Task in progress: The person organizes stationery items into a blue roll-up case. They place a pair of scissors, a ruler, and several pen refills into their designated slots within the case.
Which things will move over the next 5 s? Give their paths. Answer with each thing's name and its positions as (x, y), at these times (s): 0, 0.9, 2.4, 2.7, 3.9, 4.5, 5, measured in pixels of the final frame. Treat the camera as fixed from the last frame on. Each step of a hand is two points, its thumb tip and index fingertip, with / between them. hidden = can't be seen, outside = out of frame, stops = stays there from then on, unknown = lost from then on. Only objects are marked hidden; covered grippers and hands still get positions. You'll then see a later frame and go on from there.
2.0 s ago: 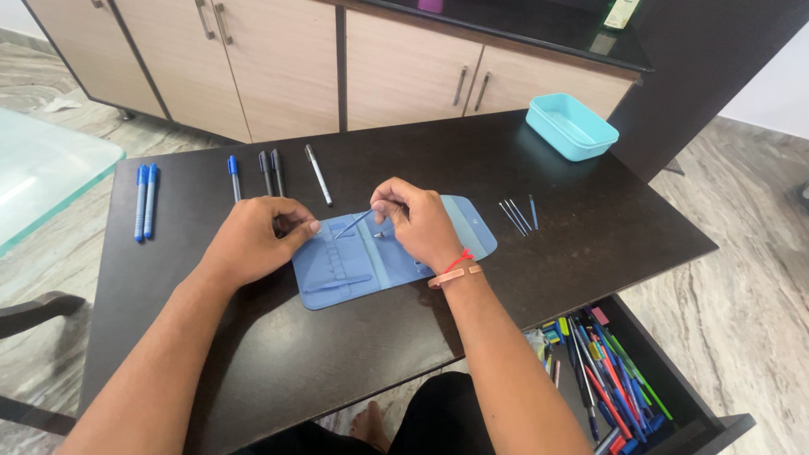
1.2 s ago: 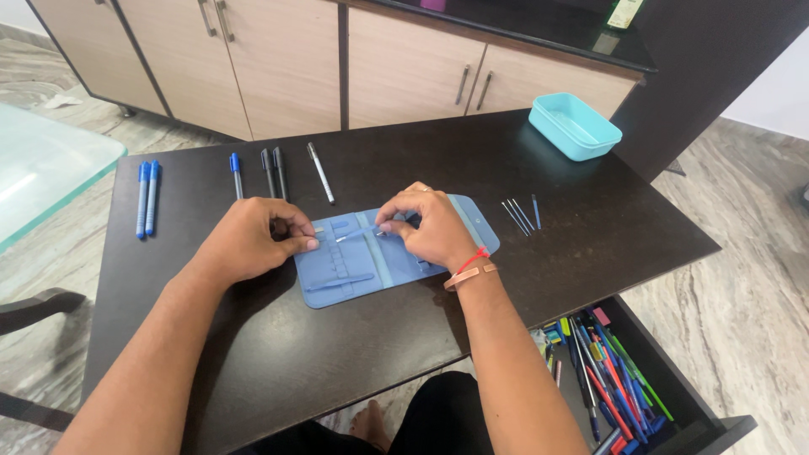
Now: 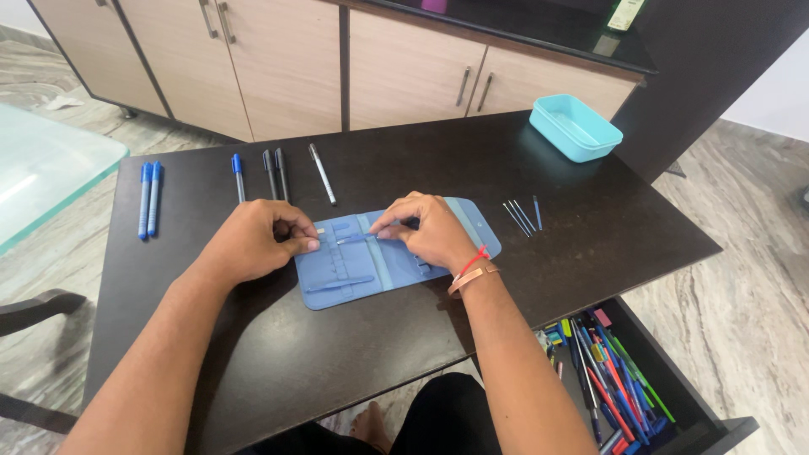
slim blue manicure tool with small metal tip: (358, 238) (340, 244) (328, 245) stops
right hand: (381, 238)/(371, 229) (360, 242)/(360, 232) (349, 244)/(346, 236) (354, 228)/(351, 222) (359, 233)/(352, 228) (358, 237)/(357, 225) (357, 239)/(360, 230)

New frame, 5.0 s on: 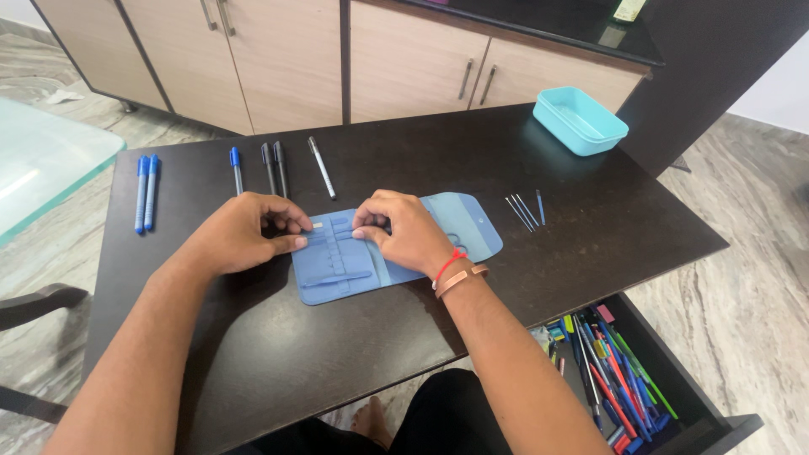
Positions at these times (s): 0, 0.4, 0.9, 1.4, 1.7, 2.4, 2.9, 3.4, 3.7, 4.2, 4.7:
left hand: (304, 245)/(307, 232) (304, 244)/(307, 231) (303, 245)/(306, 232) (285, 202)/(284, 193) (312, 240)/(310, 229) (388, 189)/(384, 177) (434, 167)/(426, 158) (448, 185)/(439, 173) (453, 192)/(446, 180) (456, 199)/(450, 187) (457, 200)/(452, 195)
right hand: (355, 236)/(359, 227) (359, 233)/(357, 229) (365, 211)/(365, 207) (366, 210)/(368, 208) (368, 209)/(368, 207) (377, 201)/(379, 187) (442, 170)/(447, 157) (539, 200)/(550, 205) (546, 205)/(555, 214) (563, 213)/(569, 215) (556, 211)/(559, 210)

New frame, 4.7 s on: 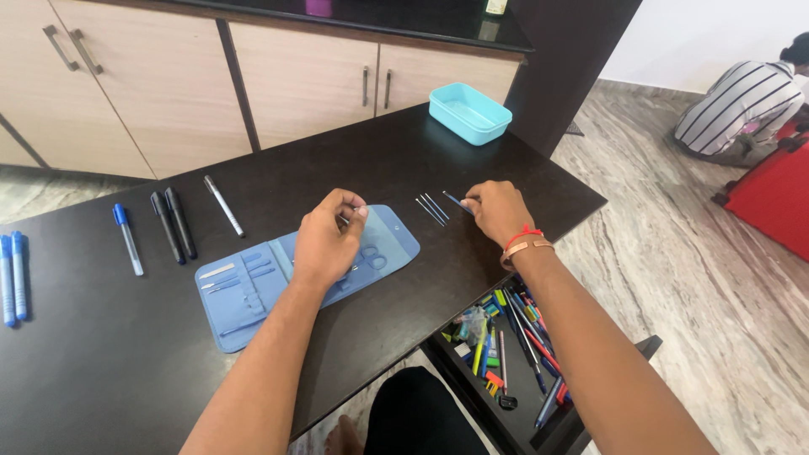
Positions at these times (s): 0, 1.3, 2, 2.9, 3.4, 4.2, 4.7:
blue manicure tool with flat metal tip: (458, 202) (455, 205) (467, 227) (493, 241) (367, 196) (308, 183) (300, 193)
left hand: (364, 211)/(360, 207) (364, 214)/(361, 212) (364, 213)/(361, 212) (319, 187)/(322, 187) (294, 181)/(294, 184) (285, 181)/(272, 180) (248, 166)/(233, 163)
right hand: (465, 201)/(468, 199) (470, 207)/(470, 207) (479, 267)/(481, 238) (502, 253)/(501, 247) (374, 206)/(369, 212) (320, 191)/(325, 192) (311, 199)/(313, 200)

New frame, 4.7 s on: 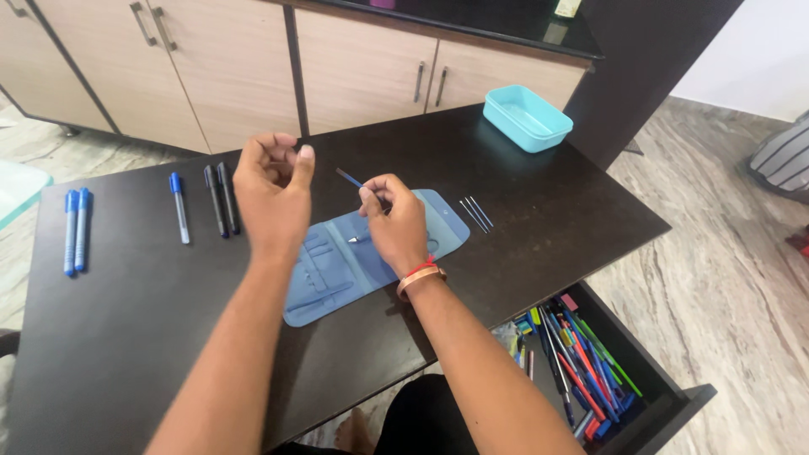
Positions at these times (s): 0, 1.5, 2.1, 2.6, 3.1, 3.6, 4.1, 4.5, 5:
blue manicure tool with flat metal tip: (354, 182) (316, 218) (321, 224) (336, 247) (340, 248) (340, 253) (333, 255) (329, 256) (320, 259)
left hand: (308, 150)/(294, 146) (288, 218)/(284, 203) (296, 234)/(294, 217) (297, 246)/(297, 228) (295, 255)/(295, 236) stops
right hand: (362, 190)/(364, 191) (330, 222)/(326, 213) (336, 220)/(334, 212) (347, 227)/(346, 223) (360, 237)/(354, 237) (359, 243)/(354, 246) (343, 262)/(337, 251) (339, 260)/(334, 252) (331, 259)/(331, 254)

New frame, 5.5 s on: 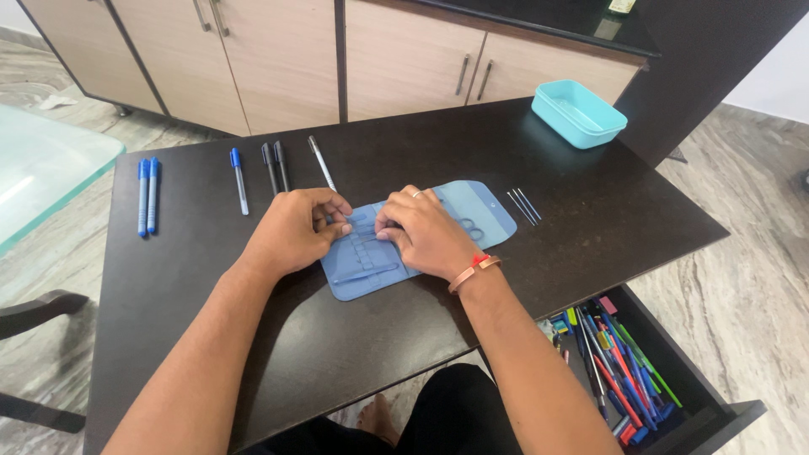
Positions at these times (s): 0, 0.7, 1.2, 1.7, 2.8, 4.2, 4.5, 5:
blue manicure tool with flat metal tip: (368, 238) (372, 240) (371, 239) (362, 241) (354, 243) stops
left hand: (344, 232)/(346, 215) (346, 232)/(345, 216) (346, 230)/(345, 215) (345, 231)/(345, 215) (338, 242)/(343, 217) (320, 232)/(330, 208) (319, 234)/(332, 213) (316, 223)/(326, 208)
right hand: (379, 235)/(383, 232) (392, 216)/(389, 210) (392, 244)/(396, 231) (379, 244)/(384, 234) (380, 240)/(377, 230) (386, 223)/(377, 218) (385, 228)/(374, 221) (388, 220)/(368, 211)

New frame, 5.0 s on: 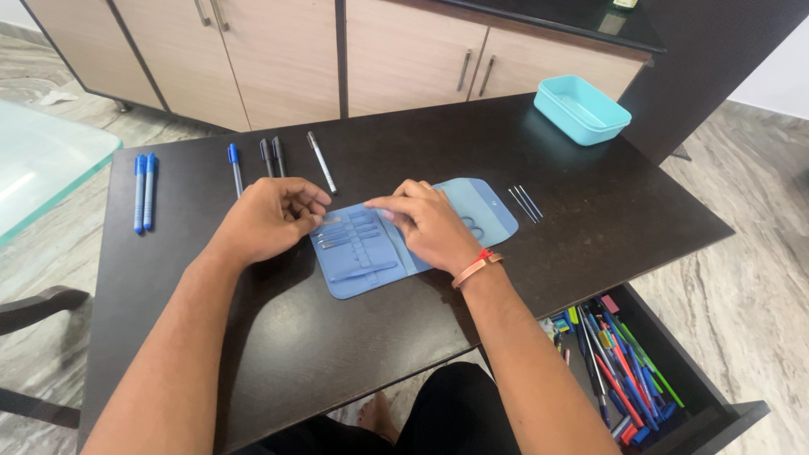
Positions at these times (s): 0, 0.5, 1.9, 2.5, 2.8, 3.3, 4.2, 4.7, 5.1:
thin blue metal-tipped pick: (531, 201) (531, 201) (531, 201) (531, 201) (531, 201) (531, 201) (531, 201) (538, 193) (551, 183)
left hand: (314, 220)/(324, 204) (314, 220)/(322, 206) (327, 239)/(328, 212) (330, 241)/(329, 214) (331, 241)/(330, 213) (334, 208)/(331, 196) (483, 235)/(484, 219) (531, 238)/(530, 218) (535, 224)/(535, 207)
right hand: (387, 217)/(366, 208) (389, 220)/(364, 213) (390, 224)/(373, 224) (388, 225)/(373, 225) (387, 228)/(371, 227) (409, 202)/(397, 197) (537, 199)/(541, 201) (540, 199)/(543, 204) (554, 191)/(558, 197)

